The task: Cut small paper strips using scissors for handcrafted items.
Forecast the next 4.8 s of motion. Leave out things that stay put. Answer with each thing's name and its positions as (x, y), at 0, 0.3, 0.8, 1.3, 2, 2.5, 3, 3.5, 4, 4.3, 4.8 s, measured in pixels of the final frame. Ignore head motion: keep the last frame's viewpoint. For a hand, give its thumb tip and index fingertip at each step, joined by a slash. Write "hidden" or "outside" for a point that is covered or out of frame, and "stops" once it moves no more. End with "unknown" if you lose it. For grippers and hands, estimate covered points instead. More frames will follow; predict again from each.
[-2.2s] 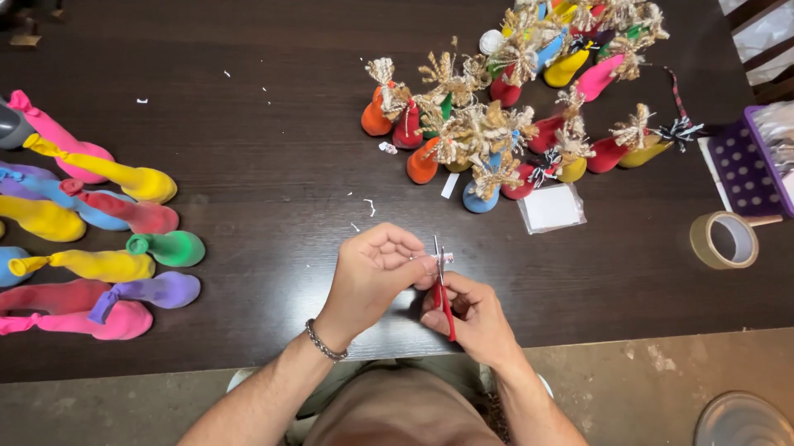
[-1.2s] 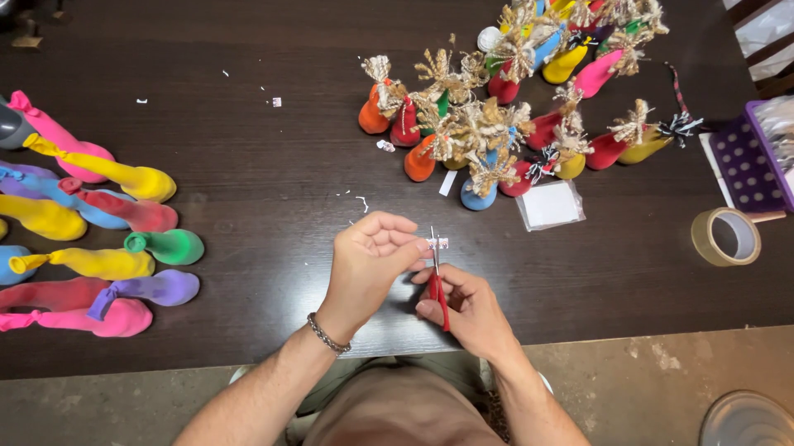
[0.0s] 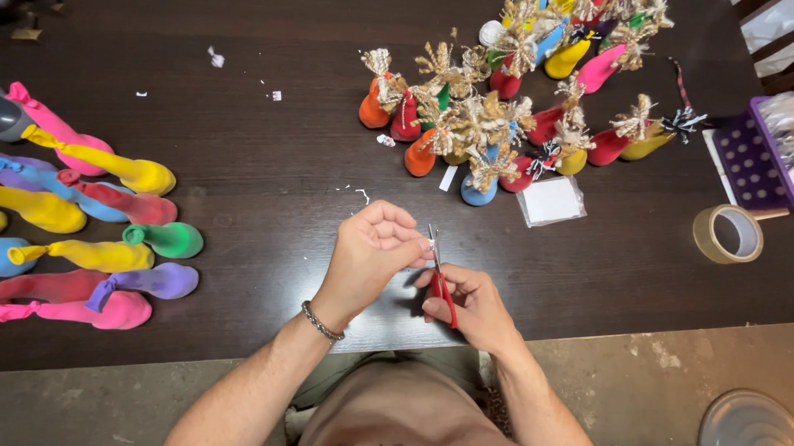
left hand: (428, 245)/(417, 226) (424, 248)/(416, 229) (428, 253)/(429, 253) (426, 245)/(430, 248) (426, 246)/(430, 249) (421, 246)/(424, 248) (422, 248)/(425, 248) (416, 247)/(421, 245) (426, 253)/(432, 250) (429, 251)/(436, 249) (426, 243)/(432, 243)

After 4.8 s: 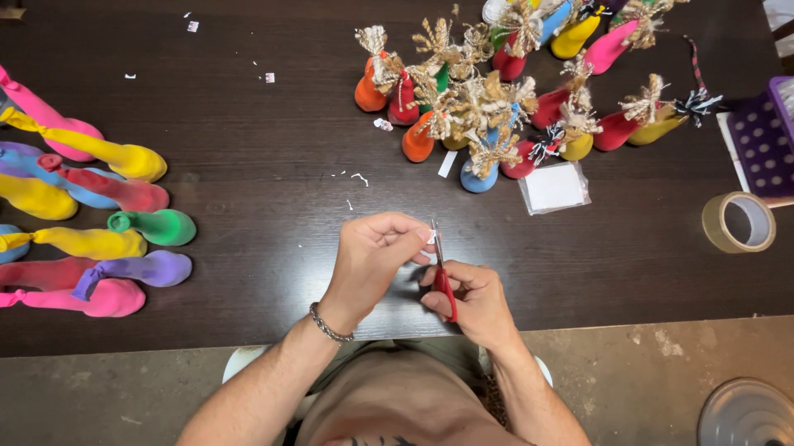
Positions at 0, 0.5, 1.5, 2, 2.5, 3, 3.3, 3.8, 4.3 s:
left hand: (428, 233)/(434, 233) (429, 244)/(433, 244) (428, 253)/(435, 252) (422, 252)/(430, 249) (415, 249)/(423, 244) (409, 239)/(418, 230) (416, 244)/(422, 221) (425, 240)/(421, 220) (422, 238)/(417, 220)
right hand: (419, 299)/(424, 287) (418, 297)/(423, 286) (419, 302)/(422, 291) (417, 301)/(421, 293) (415, 301)/(420, 293) (434, 312)/(421, 275) (418, 315)/(415, 286) (417, 308)/(418, 282) (415, 306)/(417, 285)

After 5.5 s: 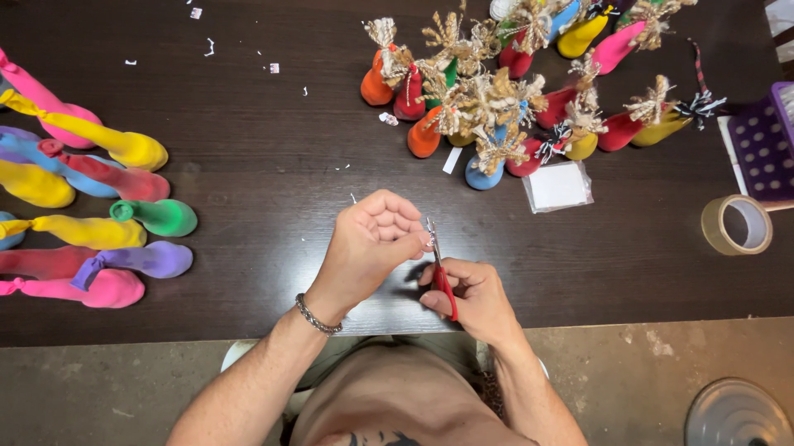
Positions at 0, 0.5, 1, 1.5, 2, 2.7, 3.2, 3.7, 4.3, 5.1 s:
red-handled scissors: (439, 270) (442, 269) (440, 267) (439, 271) (437, 271) (438, 268) (444, 271) (447, 276) (467, 275) (455, 289)
small printed paper strip: (431, 239) (435, 242) (420, 230) (429, 242) (424, 243) (412, 238) (414, 231) (420, 230) (407, 166) (407, 166)
left hand: (424, 239)/(420, 217) (428, 243)/(424, 224) (414, 226)/(424, 218) (422, 241)/(416, 215) (420, 241)/(413, 214) (405, 239)/(399, 204) (411, 234)/(413, 222) (417, 235)/(418, 221) (373, 139)/(383, 136) (369, 351)/(351, 275)
right hand: (420, 298)/(421, 285) (421, 298)/(423, 285) (419, 296)/(420, 279) (417, 302)/(418, 281) (415, 300)/(418, 283) (414, 295)/(418, 285) (419, 301)/(422, 285) (424, 311)/(425, 287) (443, 300)/(440, 283) (428, 313)/(430, 301)

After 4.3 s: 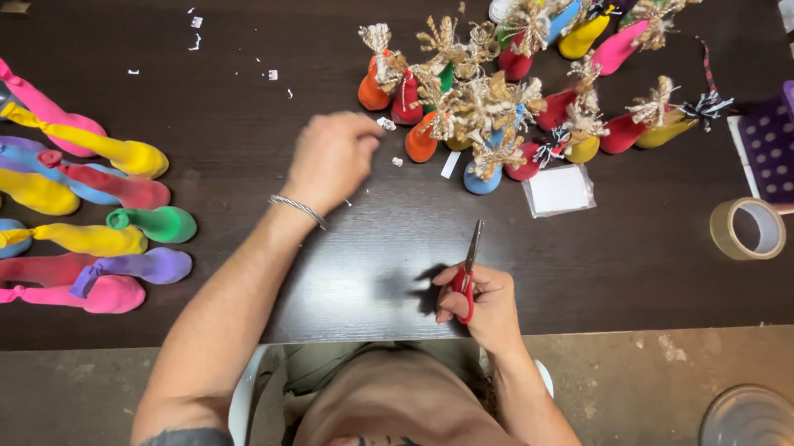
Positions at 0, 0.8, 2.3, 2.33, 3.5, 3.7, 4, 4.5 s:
red-handled scissors: (465, 274) (454, 288) (463, 297) (466, 294) (478, 278) (480, 277) (444, 282) (448, 269)
small printed paper strip: (397, 161) (397, 161) (397, 161) (397, 161) (405, 134) stops
small printed paper square: (273, 74) hidden (426, 290) (429, 294) (403, 166) (394, 159) (427, 216) (450, 236)
left hand: (372, 139)/(382, 136) (366, 349)/(350, 274) (418, 295)/(422, 306) (418, 291)/(422, 299) (399, 165)/(395, 166) (390, 163)/(380, 166) (419, 222)/(419, 229) (445, 244)/(445, 255)
right hand: (441, 299)/(438, 282) (427, 312)/(429, 300) (428, 299)/(444, 285) (429, 298)/(444, 281) (435, 296)/(448, 272) (436, 296)/(448, 272) (413, 311)/(423, 281) (417, 294)/(434, 293)

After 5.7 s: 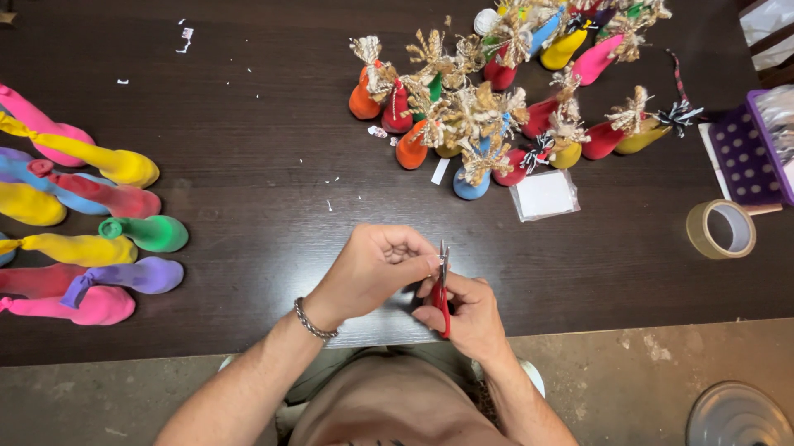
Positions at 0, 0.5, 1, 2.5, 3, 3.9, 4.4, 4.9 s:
small printed paper square: (439, 263) (419, 267) (412, 259) (423, 258) (423, 261) (419, 263) (410, 246) (412, 255)
left hand: (437, 266)/(443, 263) (419, 266)/(418, 266) (404, 262)/(410, 253) (417, 259)/(409, 234) (419, 262)/(412, 242) (411, 259)/(409, 233) (405, 248)/(406, 234) (406, 254)/(412, 229)
right hand: (413, 311)/(423, 299) (403, 322)/(413, 312) (429, 333)/(414, 298) (401, 317)/(410, 302) (403, 316)/(411, 304) (403, 326)/(410, 298) (404, 318)/(412, 302) (409, 338)/(407, 298)

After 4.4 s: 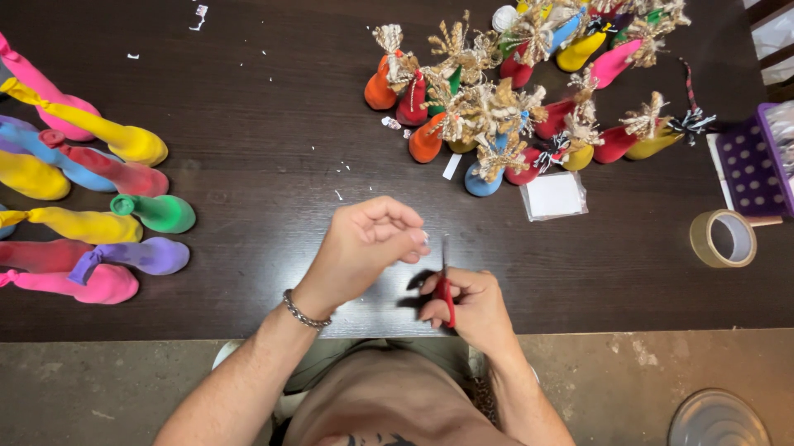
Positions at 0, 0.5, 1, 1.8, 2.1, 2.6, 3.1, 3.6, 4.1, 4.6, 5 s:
red-handled scissors: (444, 282) (439, 283) (434, 284) (430, 285) (429, 284) (468, 262) (477, 266) (440, 265) (430, 249) stops
small printed paper square: (424, 239) (426, 248) (427, 255) (419, 256) (416, 258) (419, 272) (427, 277) (427, 231) stops
left hand: (419, 241)/(420, 227) (420, 246)/(426, 222) (424, 255)/(413, 220) (416, 255)/(409, 218) (412, 257)/(408, 217) (411, 270)/(426, 250) (416, 273)/(422, 255) (423, 235)/(429, 230) (417, 229)/(428, 222) stops
right hand: (412, 311)/(420, 296) (418, 331)/(416, 292) (406, 319)/(414, 298) (402, 316)/(412, 300) (402, 314)/(410, 304) (425, 282)/(437, 257) (436, 276)/(450, 253) (417, 300)/(416, 269) (408, 282)/(412, 268) stops

